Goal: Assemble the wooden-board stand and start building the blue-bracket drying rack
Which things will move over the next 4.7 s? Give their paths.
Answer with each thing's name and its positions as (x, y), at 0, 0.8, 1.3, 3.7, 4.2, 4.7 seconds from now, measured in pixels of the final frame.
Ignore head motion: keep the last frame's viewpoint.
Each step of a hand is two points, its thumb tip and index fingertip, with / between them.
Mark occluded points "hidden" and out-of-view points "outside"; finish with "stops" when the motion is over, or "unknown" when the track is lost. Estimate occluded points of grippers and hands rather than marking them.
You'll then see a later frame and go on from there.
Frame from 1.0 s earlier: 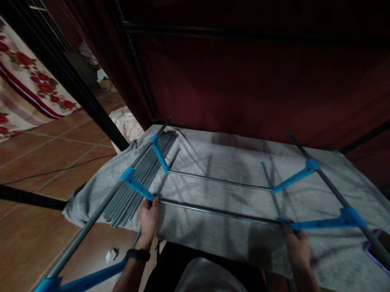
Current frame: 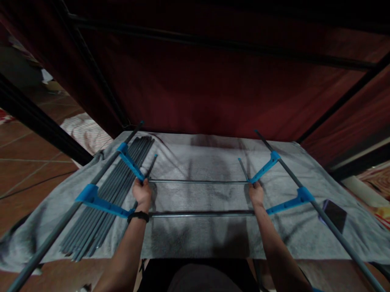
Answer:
gray metal rod: hidden hidden hidden hidden (109, 115) (182, 125)
right hand: (251, 185)/(251, 182) (250, 186)/(251, 186) (235, 197)/(238, 188) (213, 232)/(206, 227) unknown

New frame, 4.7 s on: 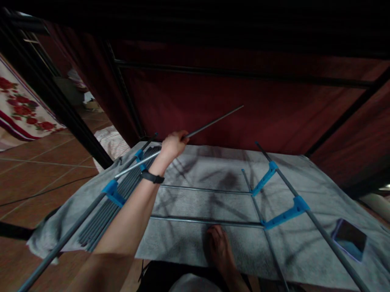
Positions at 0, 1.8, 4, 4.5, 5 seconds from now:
gray metal rod: (188, 136) (221, 216) (208, 206) stops
left hand: (187, 140)/(188, 136) (198, 223)/(201, 223) (176, 207)/(181, 204) (176, 207)/(181, 204) (174, 207)/(178, 203)
right hand: (213, 238)/(207, 234) (247, 222)/(247, 219) unknown

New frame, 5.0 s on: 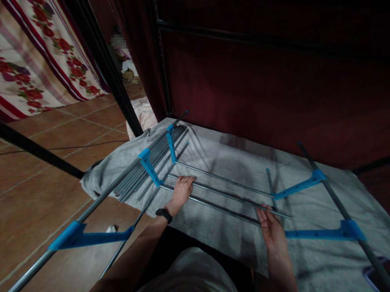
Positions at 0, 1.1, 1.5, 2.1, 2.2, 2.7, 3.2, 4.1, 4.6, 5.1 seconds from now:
gray metal rod: (224, 193) (219, 189) (220, 189) (221, 183) (221, 183) (222, 182) (228, 176) (229, 175) (224, 178) (229, 174)
left hand: (192, 185)/(196, 183) (187, 181)/(191, 179) (184, 181)/(187, 178) (183, 179)/(186, 176) (183, 179)/(186, 176) (182, 180)/(186, 176) (186, 177)/(189, 174) (187, 175)/(190, 171) (185, 178)/(188, 174) (188, 175)/(190, 172)
right hand: (267, 212)/(268, 212) (270, 211)/(273, 212) (271, 208)/(273, 212) (275, 196)/(276, 198) (275, 196)/(276, 200) (278, 189)/(279, 189) (287, 178)/(287, 178) (289, 177)/(288, 180) (278, 184)/(280, 185) (290, 177)/(290, 180)

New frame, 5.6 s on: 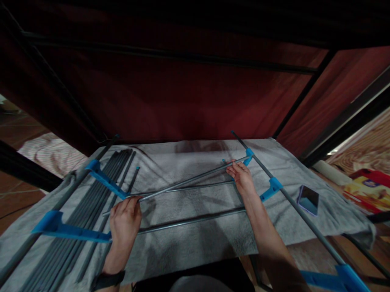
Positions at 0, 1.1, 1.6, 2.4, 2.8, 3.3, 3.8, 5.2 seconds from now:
gray metal rod: (182, 182) (176, 174) (177, 172) (173, 171) (175, 168) (176, 167) (177, 169) (183, 170)
drying rack frame with blue brackets: (190, 219) (190, 219) (190, 219) (190, 219) (183, 221) (183, 220) (188, 225) (189, 227)
left hand: (137, 204)/(141, 198) (127, 188)/(134, 181) (129, 183)/(137, 176) (155, 180)/(157, 172) (161, 176)/(161, 168) (162, 172)/(162, 167) (164, 176)/(163, 172) (112, 171)/(106, 169)
right hand: (233, 164)/(235, 166) (232, 164)/(236, 165) (231, 162)/(233, 162) (248, 166)/(255, 156) (248, 165)/(251, 156) (249, 166)/(250, 157) (240, 174)/(249, 164) (215, 169)/(207, 163)

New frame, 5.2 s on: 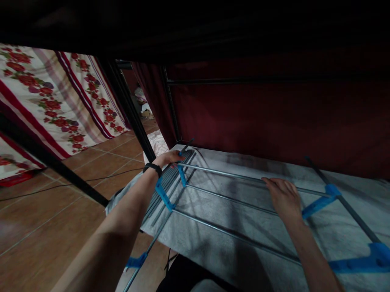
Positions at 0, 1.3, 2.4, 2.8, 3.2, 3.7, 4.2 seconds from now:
drying rack frame with blue brackets: (232, 234) (230, 233) (233, 234) (230, 231) (230, 231) (223, 226) (223, 228)
left hand: (187, 161)/(184, 159) (183, 162)/(183, 158) (186, 158)/(181, 154) (200, 139)/(198, 134) (187, 180)/(182, 177) (181, 164)/(178, 159) unknown
right hand: (272, 189)/(263, 179) (271, 187)/(263, 177) (285, 200)/(283, 187) (303, 215)/(314, 204) (314, 211)/(333, 202) (320, 204)/(338, 193) (321, 205)/(337, 194)

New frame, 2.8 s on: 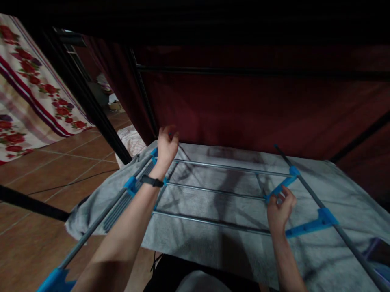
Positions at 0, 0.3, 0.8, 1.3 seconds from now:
drying rack frame with blue brackets: (213, 222) (213, 222) (207, 218) (207, 219)
left hand: (177, 132)/(176, 127) (166, 177)/(161, 175) (159, 161)/(155, 156) unknown
right hand: (274, 196)/(281, 186) (282, 192)/(295, 182) (286, 186)/(299, 175) (286, 186)/(298, 176)

